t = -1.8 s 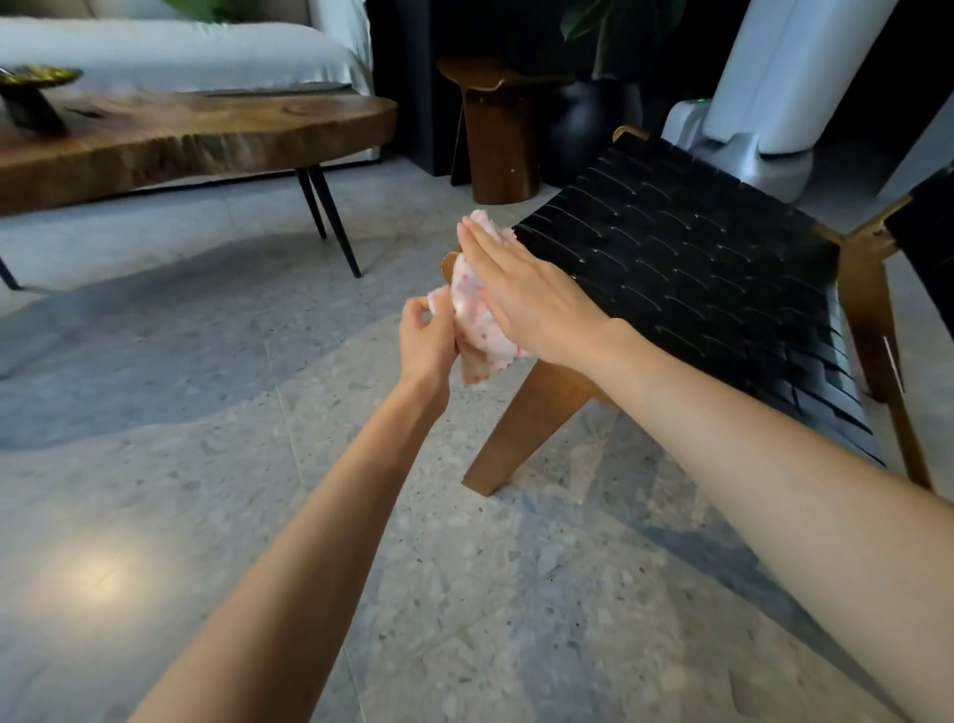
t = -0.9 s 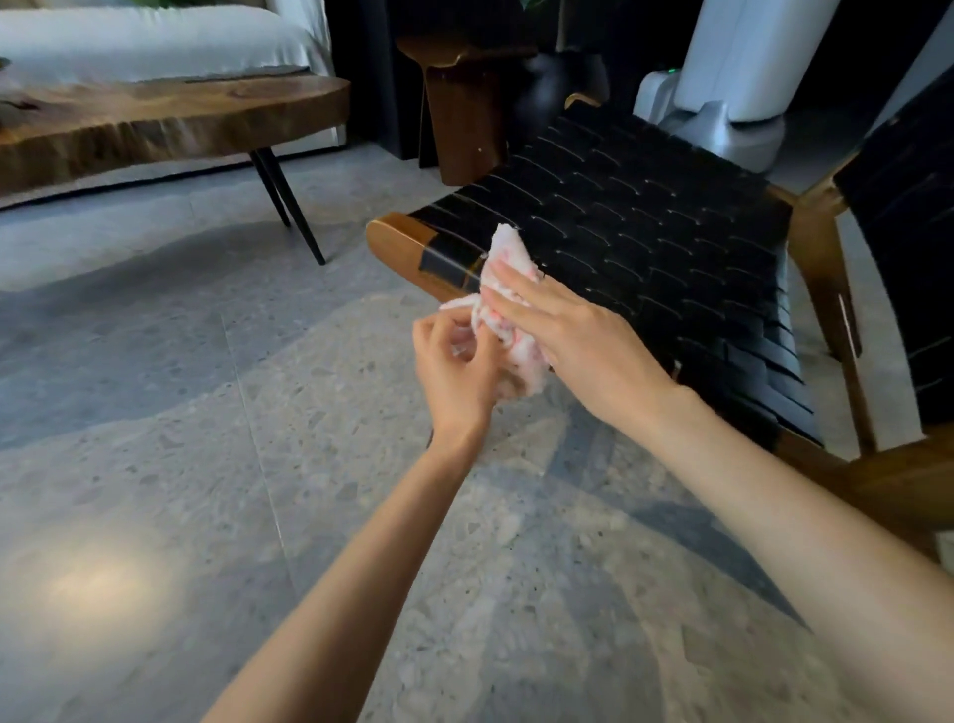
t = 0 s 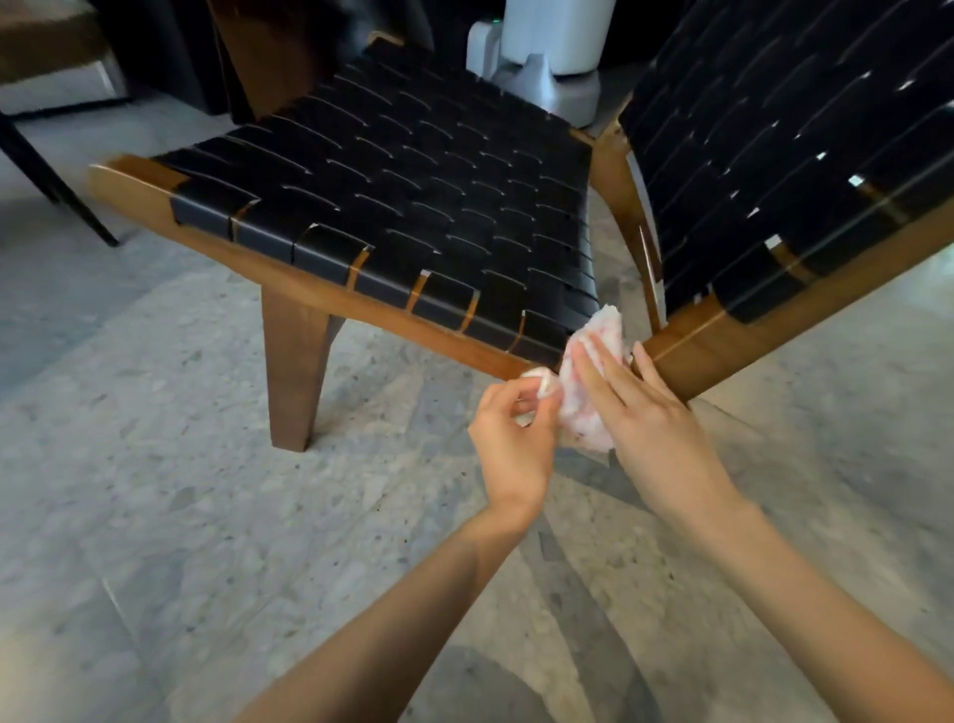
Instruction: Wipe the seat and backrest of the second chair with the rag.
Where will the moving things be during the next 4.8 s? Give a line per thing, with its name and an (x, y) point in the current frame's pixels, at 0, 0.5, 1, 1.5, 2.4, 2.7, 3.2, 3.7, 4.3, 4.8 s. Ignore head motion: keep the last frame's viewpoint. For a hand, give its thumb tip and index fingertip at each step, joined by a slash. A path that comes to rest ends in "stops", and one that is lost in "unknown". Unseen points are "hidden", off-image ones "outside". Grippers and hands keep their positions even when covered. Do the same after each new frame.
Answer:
pink dotted rag: (586, 385) (383, 311) (164, 220) (151, 221) (536, 370) (566, 479) (603, 447) (510, 400) (347, 355) (278, 334)
left hand: (551, 388)/(549, 381) (327, 286)/(324, 288) (81, 155)/(75, 165) (87, 202)/(95, 209) (492, 358)/(487, 365) (527, 426)/(523, 431) (570, 420)/(569, 414) (466, 374)/(469, 365) (290, 344)/(310, 334) (220, 301)/(209, 310)
right hand: (623, 430)/(588, 346) (427, 352)/(376, 251) (231, 228)/(133, 135) (180, 225)/(84, 133) (571, 398)/(550, 333) (589, 487)/(591, 468) (635, 454)/(617, 450) (547, 420)/(530, 403) (389, 369)/(381, 345) (343, 356)/(353, 338)

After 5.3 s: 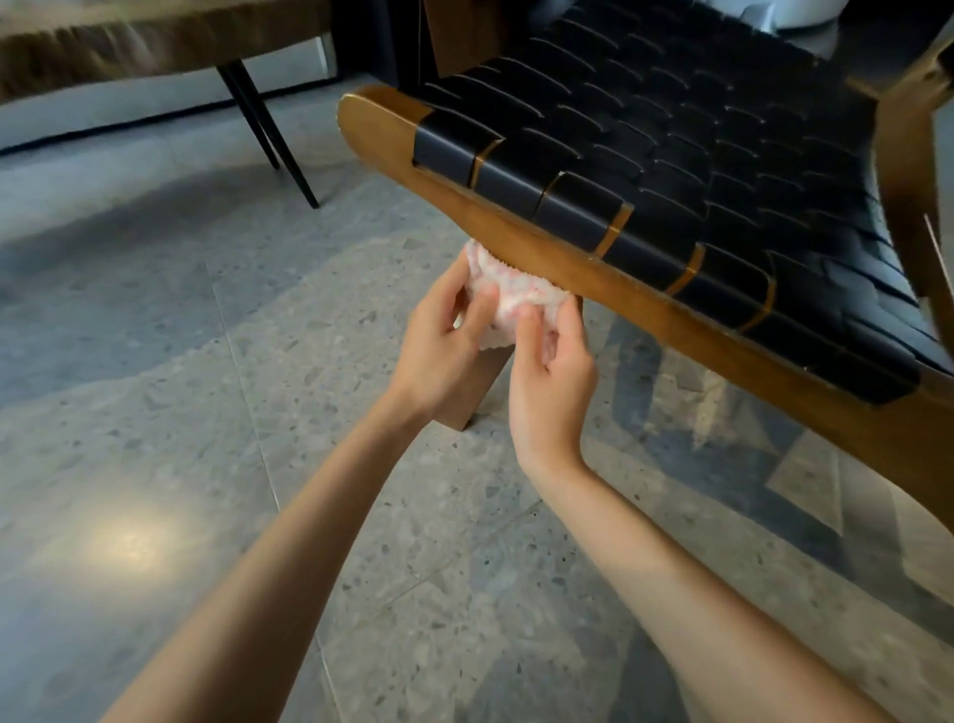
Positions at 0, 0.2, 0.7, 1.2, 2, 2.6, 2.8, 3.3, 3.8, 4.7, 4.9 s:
pink dotted rag: (510, 295) (500, 324) (456, 415) (478, 379) (572, 302) outside outside hidden hidden hidden hidden
left hand: (491, 284)/(511, 269) (482, 316)/(491, 321) (459, 403)/(462, 392) (457, 372)/(471, 361) (533, 248)/(542, 246) outside outside unknown
right hand: (529, 304)/(530, 283) (514, 330)/(523, 301) (464, 423)/(469, 411) (479, 385)/(482, 363) (591, 306)/(598, 281) outside outside unknown

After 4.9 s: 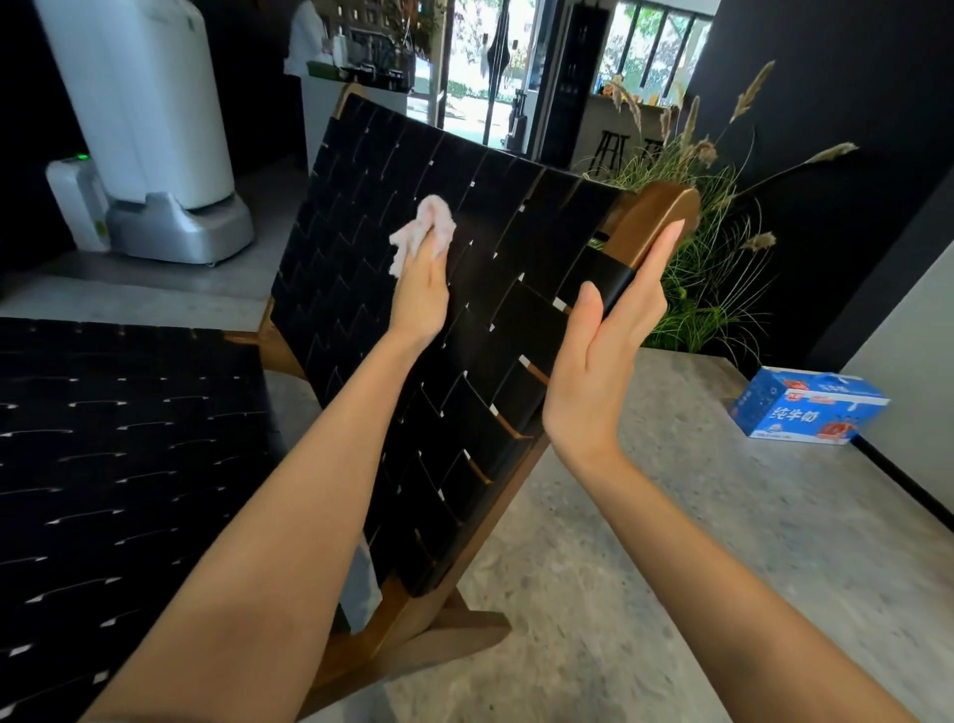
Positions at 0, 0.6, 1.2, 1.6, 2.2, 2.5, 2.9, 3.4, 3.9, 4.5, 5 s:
pink dotted rag: (423, 233) (478, 192) (539, 190) (405, 366) (535, 267) (407, 444) (455, 379) (422, 388) (389, 419) (443, 309) (371, 386)
left hand: (447, 238)/(442, 234) (515, 189)/(509, 144) (576, 203)/(567, 149) (437, 366)/(434, 321) (549, 303)/(547, 243) (430, 483)/(435, 438) (486, 405)/(486, 351) (443, 411)/(439, 359) (422, 414)/(416, 383) (480, 306)/(465, 265) (387, 384)/(404, 389)
right hand: (597, 295)/(673, 248) (602, 295)/(673, 245) (594, 286)/(669, 239) (597, 289)/(665, 239) (601, 304)/(660, 256) (530, 398)/(586, 354) (520, 415)/(576, 371) (519, 412)/(573, 368) unknown

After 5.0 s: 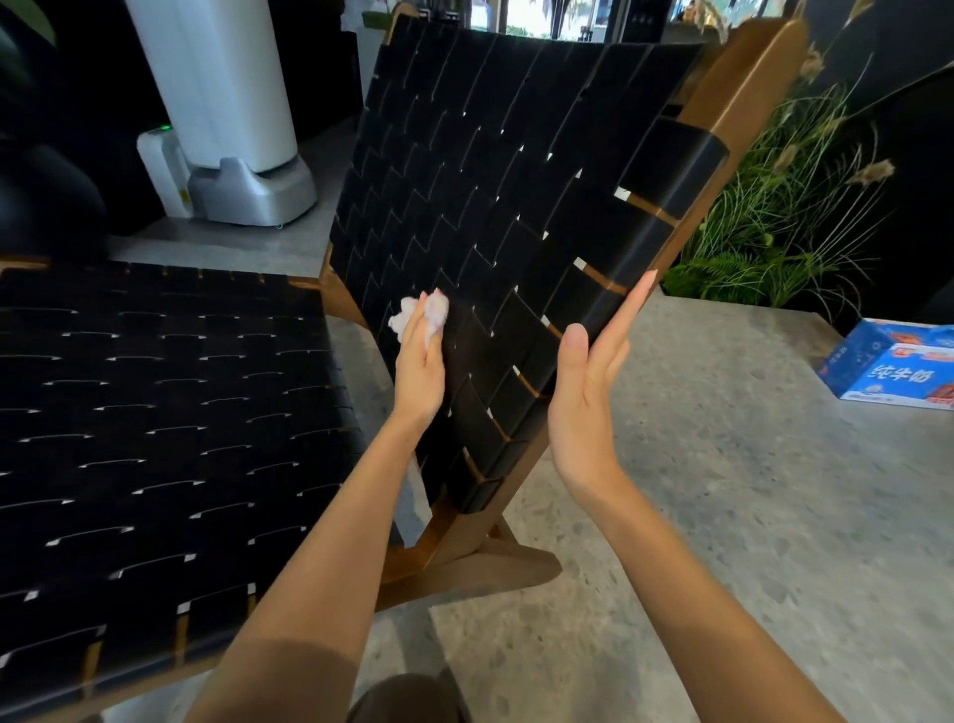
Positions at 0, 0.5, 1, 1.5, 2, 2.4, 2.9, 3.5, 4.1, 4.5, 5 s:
pink dotted rag: (422, 313) (409, 304) (442, 241) (414, 305) (425, 344) (452, 331) (437, 398) (420, 459) outside hidden outside
left hand: (437, 309)/(455, 318) (424, 265)/(422, 276) (464, 233)/(477, 229) (433, 276)/(421, 282) (459, 328)/(448, 344) (488, 298)/(467, 307) (466, 382)/(470, 380) (439, 394)/(442, 430) outside unknown

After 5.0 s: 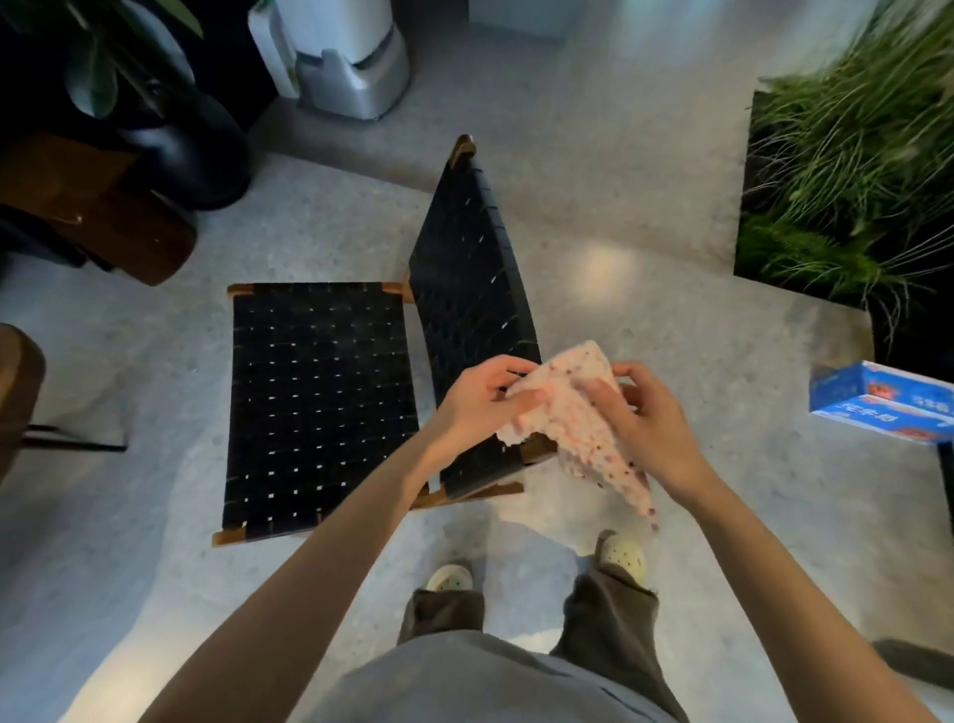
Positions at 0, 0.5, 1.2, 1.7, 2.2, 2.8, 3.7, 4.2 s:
pink dotted rag: (577, 417) (759, 349) (675, 204) (614, 161) (584, 156) (468, 190) (456, 202) (457, 214)
left hand: (541, 394)/(541, 370) (695, 313)/(682, 300) (647, 204)/(635, 198) (608, 169)/(585, 164) (579, 161)/(578, 162) (466, 205)/(463, 208) (453, 202)/(448, 203) (456, 220)/(454, 215)
right hand: (584, 380)/(587, 372) (737, 327)/(721, 304) (661, 177)/(641, 176) (614, 159)/(614, 152) (571, 149)/(570, 145) (465, 181)/(461, 176) (459, 191)/(444, 176) (459, 205)/(449, 182)

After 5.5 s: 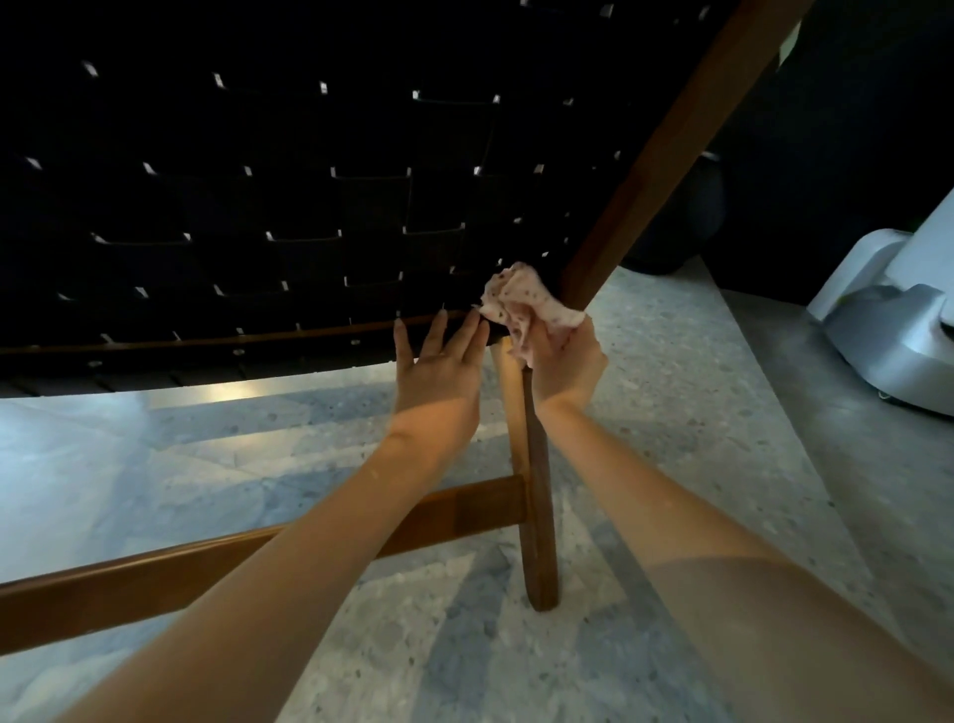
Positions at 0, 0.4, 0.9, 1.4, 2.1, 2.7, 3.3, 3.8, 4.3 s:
pink dotted rag: (525, 309) (525, 443) (518, 397) (518, 411) (498, 458) (509, 583) (533, 611) (391, 495) outside
left hand: (468, 371)/(483, 306) (494, 436)/(507, 382) (492, 375)/(487, 373) (507, 393)/(505, 391) (470, 463)/(467, 441) (431, 502)/(444, 476) (440, 538)/(443, 472) (349, 441)/(356, 427) outside
right hand: (540, 316)/(551, 316) (535, 442)/(535, 426) (548, 392)/(537, 360) (535, 404)/(523, 390) (517, 443)/(544, 416) (526, 572)/(537, 548) (538, 581)/(549, 579) (415, 432)/(388, 411) outside

